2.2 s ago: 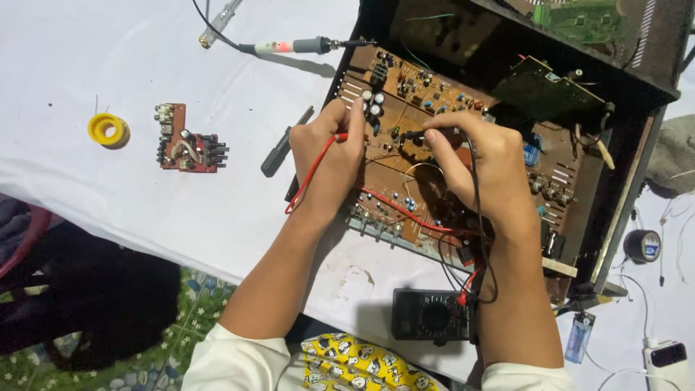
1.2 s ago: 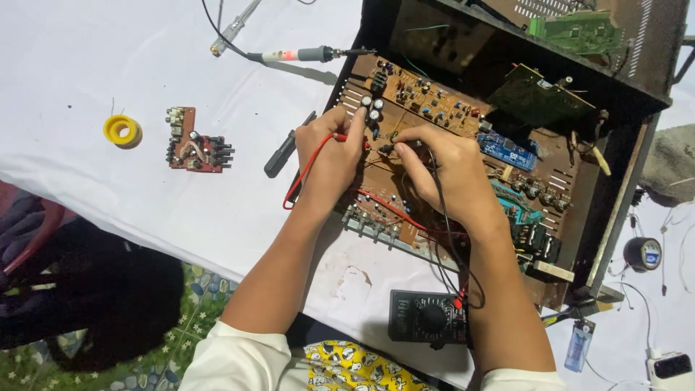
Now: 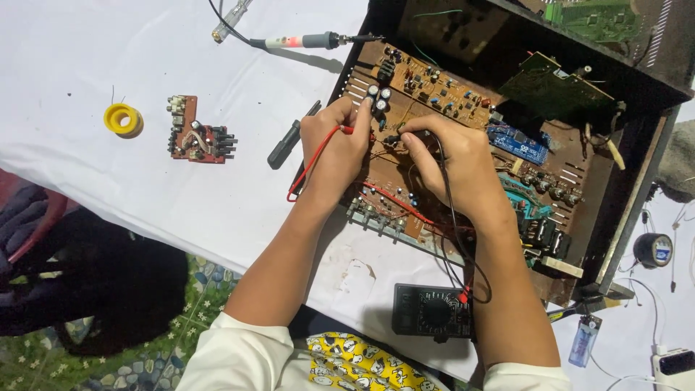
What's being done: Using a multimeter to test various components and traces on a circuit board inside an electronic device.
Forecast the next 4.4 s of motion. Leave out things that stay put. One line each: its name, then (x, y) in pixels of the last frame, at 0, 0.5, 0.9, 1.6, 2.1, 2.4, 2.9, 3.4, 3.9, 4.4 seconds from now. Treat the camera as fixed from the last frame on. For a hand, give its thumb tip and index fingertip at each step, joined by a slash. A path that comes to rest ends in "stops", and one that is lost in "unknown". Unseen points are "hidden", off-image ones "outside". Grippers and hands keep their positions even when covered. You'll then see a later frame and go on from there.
right hand: (407, 135)/(398, 130) (406, 133)/(398, 128) (403, 130)/(395, 127) (403, 131)/(397, 125) (403, 129)/(397, 125) (405, 130)/(399, 126) (405, 130)/(396, 126) (417, 127)/(410, 123) stops

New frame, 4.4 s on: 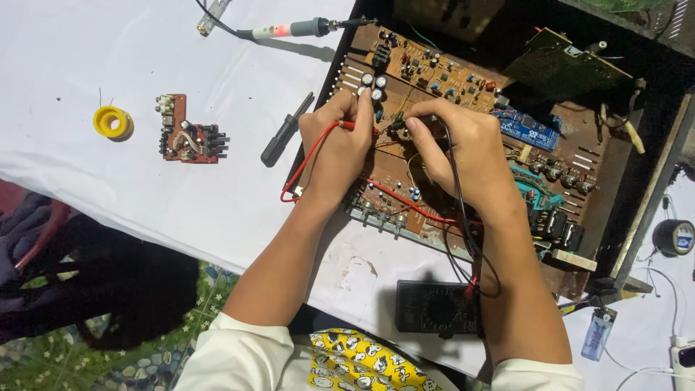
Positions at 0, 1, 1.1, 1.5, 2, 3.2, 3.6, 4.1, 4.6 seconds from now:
black multimeter probe: (402, 124) (402, 123) (403, 122) (405, 118) (399, 119) (405, 114) stops
left hand: (364, 91)/(356, 133) (363, 93)/(358, 132) (364, 94)/(359, 133) (360, 90)/(357, 130) (361, 85)/(355, 128) (359, 84)/(355, 128) (366, 84)/(362, 126) (379, 88)/(371, 127) (378, 88)/(370, 129)

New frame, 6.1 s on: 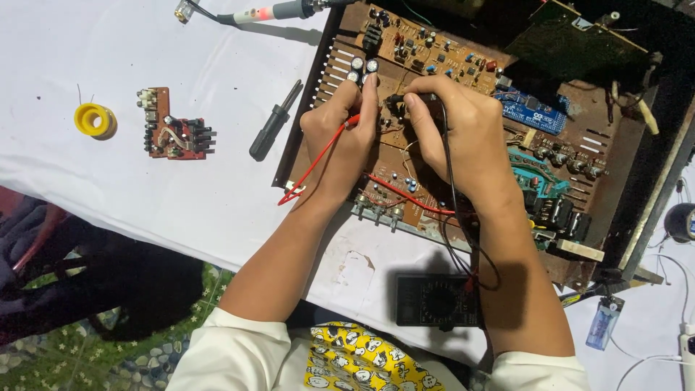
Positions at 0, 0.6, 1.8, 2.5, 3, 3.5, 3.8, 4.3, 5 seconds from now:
black multimeter probe: (400, 99) (399, 99) (415, 93) (412, 93) (414, 93) (413, 96) (421, 99) (418, 100) (416, 106)
right hand: (409, 98)/(410, 90) (407, 99)/(407, 89) (425, 90)/(423, 84) (422, 90)/(421, 87) (427, 86)/(427, 85) (428, 90)/(427, 89) (438, 90)/(433, 92) (431, 94)/(429, 90) (426, 101)/(425, 97)

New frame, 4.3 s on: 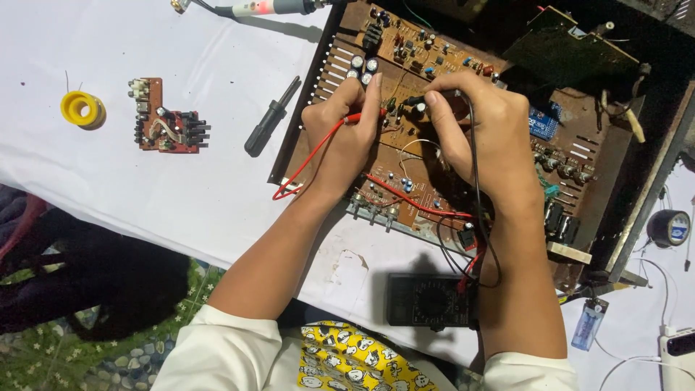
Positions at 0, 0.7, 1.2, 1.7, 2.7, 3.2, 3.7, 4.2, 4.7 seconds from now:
red multimeter probe: (357, 117) (358, 117) (357, 117) (357, 117) (372, 120) (381, 118) (379, 122) (385, 126) (384, 126)
left hand: (378, 81)/(353, 121) (378, 80)/(353, 120) (377, 81)/(353, 121) (378, 81)/(353, 120) (402, 92)/(372, 123) (406, 90)/(378, 121) (404, 93)/(380, 124) (410, 97)/(384, 129) (409, 97)/(383, 128)
right hand: (432, 94)/(430, 91) (427, 101)/(426, 97) (420, 102)/(422, 99) (425, 101)/(426, 101) (428, 98)/(429, 96) stops

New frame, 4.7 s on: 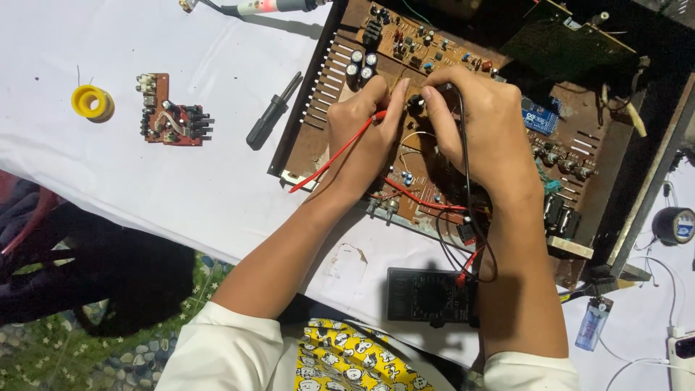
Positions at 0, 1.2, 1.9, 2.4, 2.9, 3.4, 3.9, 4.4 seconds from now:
red multimeter probe: (381, 115) (385, 117) (381, 93) (392, 93) (382, 75) (407, 48) (413, 43) (415, 41)
black multimeter probe: (420, 97) (420, 94) (431, 76) (466, 77) (494, 63) (484, 58) (462, 60) (463, 60)
left hand: (405, 86)/(380, 117) (408, 89)/(385, 116) (406, 61)/(388, 91) (420, 60)/(392, 100) (408, 43)/(399, 78) (429, 11)/(410, 51) (438, 15)/(417, 46) (438, 14)/(419, 40)
right hand: (427, 89)/(428, 87) (422, 92)/(423, 88) (445, 66)/(442, 68) (484, 65)/(481, 70) (514, 52)/(508, 55) (502, 48)/(500, 51) (480, 57)/(473, 56) (480, 57)/(472, 54)

